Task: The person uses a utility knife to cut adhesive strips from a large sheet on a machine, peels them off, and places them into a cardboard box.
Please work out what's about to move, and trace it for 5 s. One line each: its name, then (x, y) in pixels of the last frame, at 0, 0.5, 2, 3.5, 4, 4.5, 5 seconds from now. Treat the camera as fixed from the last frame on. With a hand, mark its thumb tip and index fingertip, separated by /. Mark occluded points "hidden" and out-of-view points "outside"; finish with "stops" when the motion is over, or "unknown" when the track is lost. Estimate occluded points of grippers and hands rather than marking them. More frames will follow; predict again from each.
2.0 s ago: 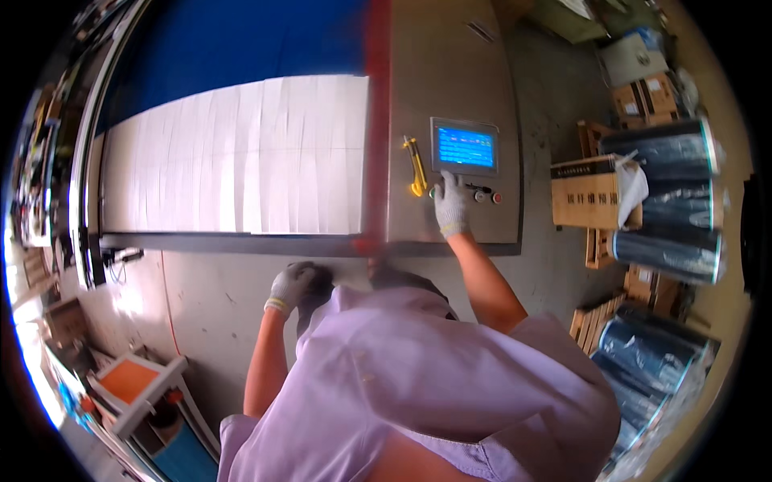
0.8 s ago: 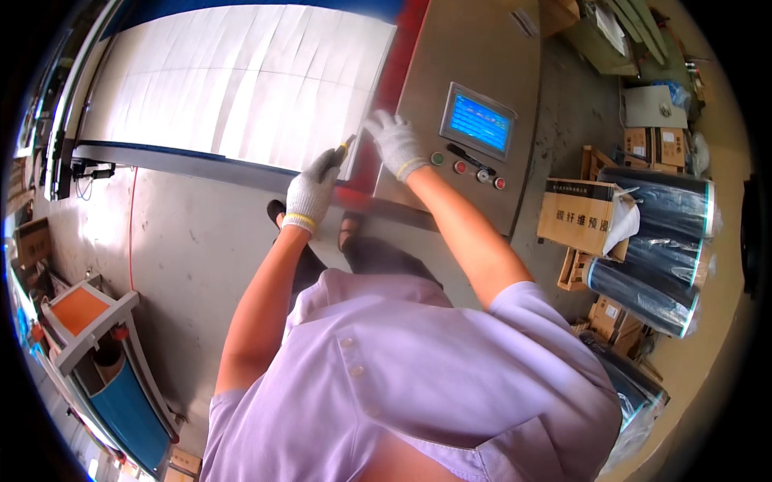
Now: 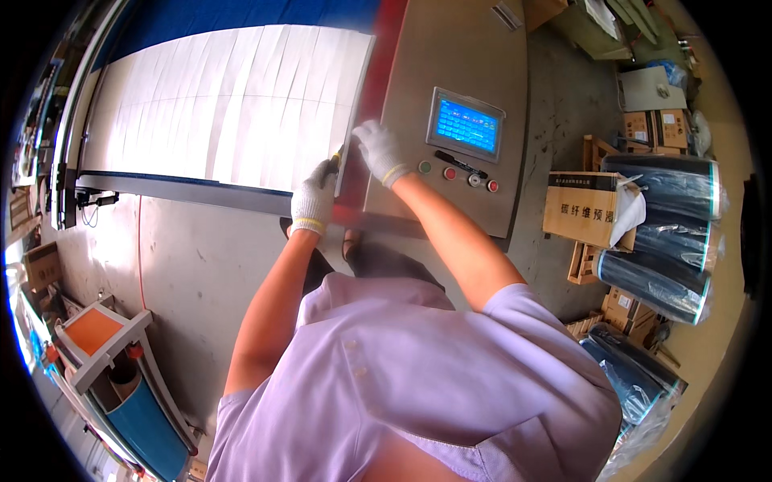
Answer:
yellow utility knife: (333, 166) (336, 176) (459, 297) (580, 268) (532, 292) (426, 374) (334, 281)
thin white offcut strips: (357, 111) (359, 104) (633, 264) (631, 239) hidden hidden hidden
left hand: (333, 174)/(329, 163) (335, 184)/(333, 171) (468, 292)/(461, 294) (563, 267)/(551, 280) (532, 298)/(519, 298) (436, 380)/(433, 378) (351, 307)/(340, 297)
right hand: (361, 141)/(353, 133) (356, 143)/(358, 144) (634, 265)/(633, 267) (617, 240)/(617, 240) (559, 260)/(558, 261) (536, 223)/(537, 225) (418, 201)/(419, 196)

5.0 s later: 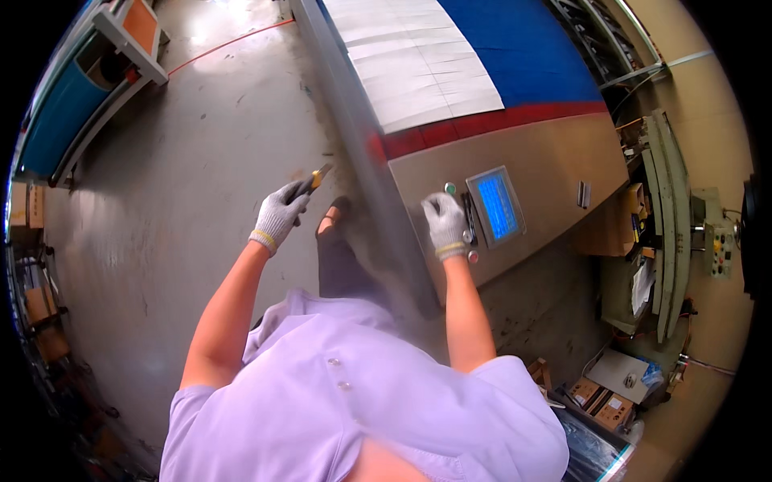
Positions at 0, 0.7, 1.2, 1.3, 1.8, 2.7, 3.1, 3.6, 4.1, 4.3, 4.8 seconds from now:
yellow utility knife: (311, 182) (353, 129) (355, 128) (347, 112) (349, 112) (344, 91) (332, 74) stops
bunch of blue and white tapered strips: hidden (448, 112) (446, 115) (446, 104) (437, 87) (427, 70) (426, 62) (416, 55) stops
left hand: (306, 195)/(307, 186) (350, 133)/(350, 133) (350, 134)/(348, 129) (344, 119)/(342, 119) (345, 116)/(342, 118) (342, 94)/(341, 99) (328, 77)/(328, 79) stops
right hand: (426, 202)/(430, 202) (402, 130)/(400, 110) (421, 124)/(416, 123) (422, 113)/(416, 112) (401, 98)/(397, 93) (391, 76)/(387, 72) (397, 69)/(397, 65) (387, 61)/(376, 49) stops

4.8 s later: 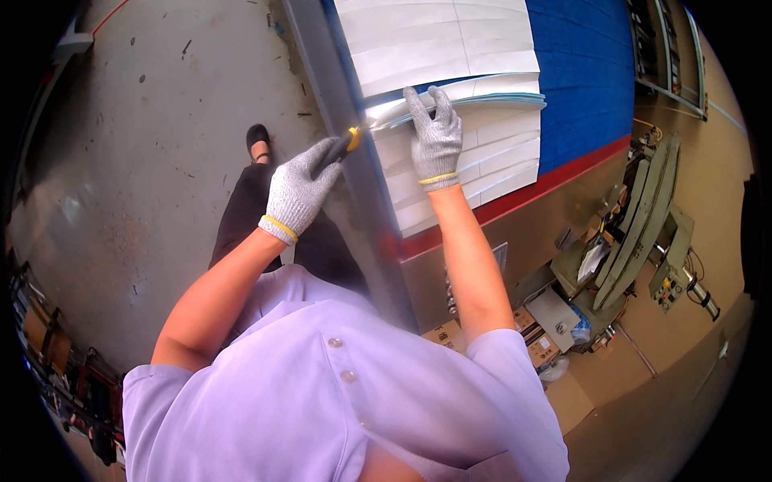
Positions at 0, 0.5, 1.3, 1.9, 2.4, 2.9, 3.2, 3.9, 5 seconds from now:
yellow utility knife: (343, 145) (349, 150) (345, 160) (383, 105) (384, 104) (388, 109) (369, 91) (381, 89) (450, 196)
bunch of blue and white tapered strips: (461, 96) (462, 96) (457, 102) (464, 94) (465, 96) (466, 94) (467, 94) (466, 95) (459, 212)
left hand: (336, 166)/(331, 143) (338, 169)/(337, 142) (336, 180)/(339, 152) (385, 139)/(377, 118) (384, 138)/(377, 123) (382, 133)/(377, 111) (377, 118)/(369, 106) (385, 115)/(375, 109) (451, 224)/(444, 222)
right hand: (424, 123)/(411, 87) (428, 124)/(418, 104) (430, 139)/(420, 115) (427, 140)/(420, 104) (425, 135)/(420, 105) (426, 133)/(415, 98) (424, 132)/(410, 102) (414, 138)/(411, 119) (404, 290)/(448, 263)

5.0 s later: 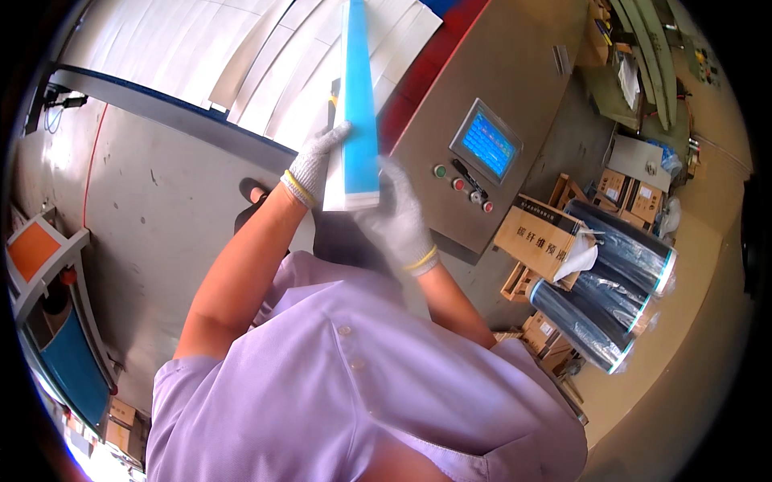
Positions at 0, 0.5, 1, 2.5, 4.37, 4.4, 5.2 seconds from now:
yellow utility knife: (333, 104) (347, 117) (360, 131) (245, 169) (269, 83) stops
bunch of blue and white tapered strips: (357, 108) (357, 112) (371, 103) (448, 104) (426, 121) (425, 121) (418, 132)
blue tapered strip: hidden hidden hidden hidden (441, 115) (441, 115) (430, 131)
left hand: (348, 124)/(362, 128) (363, 134)/(375, 119) (390, 153)/(374, 142) (260, 176)/(261, 179) (404, 176)/(404, 178) (403, 175)/(405, 178) (387, 165)/(392, 174)
right hand: (349, 218)/(377, 160) (378, 195)/(374, 202) (375, 150)/(390, 133) (434, 106)/(444, 103) (407, 135)/(413, 131) (408, 135)/(412, 131) (407, 141)/(411, 138)

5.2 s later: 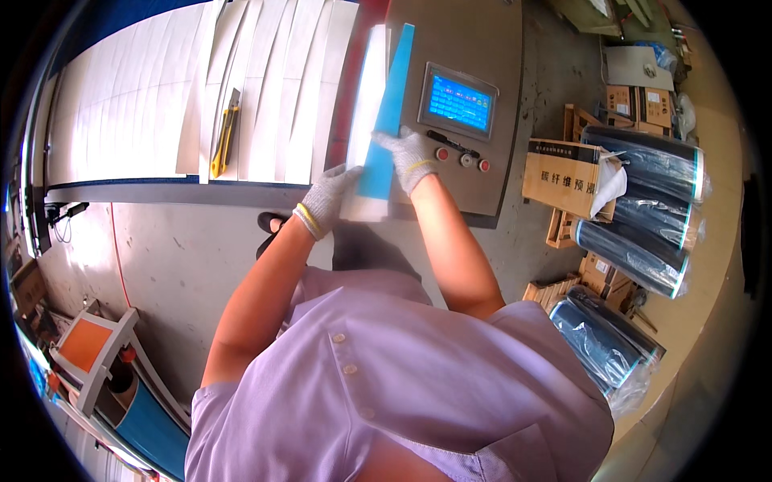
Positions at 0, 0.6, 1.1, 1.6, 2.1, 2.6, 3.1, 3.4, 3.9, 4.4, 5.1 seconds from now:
bunch of blue and white tapered strips: (379, 120) (375, 128) (361, 128) (364, 120) (363, 127) (357, 127) (359, 124) (370, 131) (359, 127) (344, 112) (350, 112)
blue tapered strip: (390, 114) (395, 121) (420, 125) (369, 114) (429, 125) (486, 90) (529, 96) (383, 128) (383, 122) (401, 91) (401, 91)
white backing paper strip: hidden hidden hidden hidden (400, 161) (447, 13) (454, 21) stops
left hand: (356, 164)/(369, 170) (356, 175)/(366, 176) (356, 167)/(371, 165) (355, 136)/(374, 150) (349, 138)/(369, 155) (346, 149)/(370, 160) (344, 149)/(372, 157) (362, 160)/(363, 162) (354, 163)/(357, 163) (323, 145)/(352, 158) (339, 140)/(369, 149)
right hand: (371, 133)/(377, 128) (389, 138)/(399, 111) (407, 152)/(403, 145) (363, 221)/(378, 180) (413, 165)/(414, 160) (482, 76)/(483, 79) (497, 96)/(517, 86) (383, 163)/(392, 136) (383, 161)/(383, 155) (350, 208)/(358, 174) (355, 203)/(359, 168)

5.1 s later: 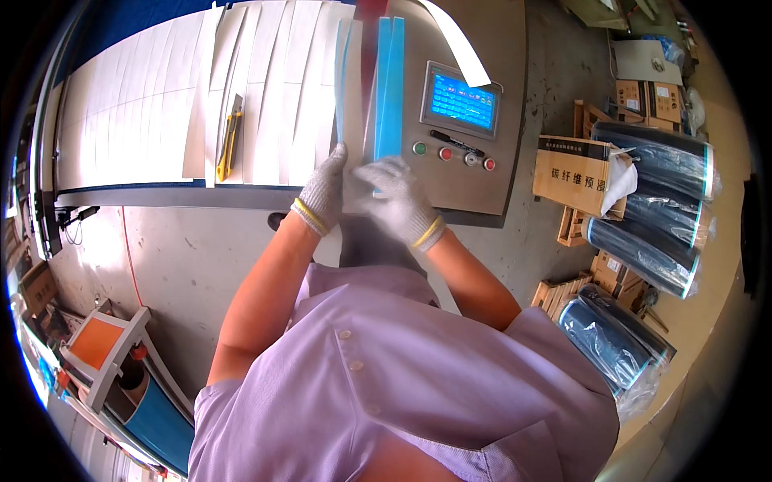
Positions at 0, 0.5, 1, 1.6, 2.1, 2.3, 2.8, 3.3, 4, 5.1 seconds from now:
yellow utility knife: (229, 140) (229, 140) (229, 140) (229, 140) (229, 140) (229, 140) (229, 140) (229, 140) (229, 140) (215, 126)
bunch of blue and white tapered strips: (350, 114) (347, 104) (344, 112) (370, 109) (354, 116) (349, 117) (339, 102) (338, 112) (345, 112) (396, 92)
white backing paper strip: (449, 29) (449, 29) (449, 29) (499, 12) outside stops
white backing paper strip: (351, 111) (366, 116) (422, 29) (499, 23) (475, 9) stops
white backing paper strip: hidden hidden hidden hidden hidden hidden (337, 92) (335, 107) (488, 12) (469, 12)
left hand: (340, 143)/(371, 151) (352, 146)/(372, 155) (335, 145)/(355, 154) (354, 141)/(381, 155) (345, 148)/(360, 151) (347, 153)/(352, 155) (344, 152)/(354, 148) (327, 140)/(358, 146) (357, 163)/(364, 158) (244, 139)/(230, 127)
right hand: (356, 205)/(360, 170) (357, 195)/(365, 163) (453, 76)/(457, 73) (511, 83)/(511, 80) (401, 102)/(406, 104) (358, 146)/(363, 145) (350, 158)/(359, 133) (354, 202)/(352, 173) (498, 70)/(496, 72) (384, 122)/(408, 94)

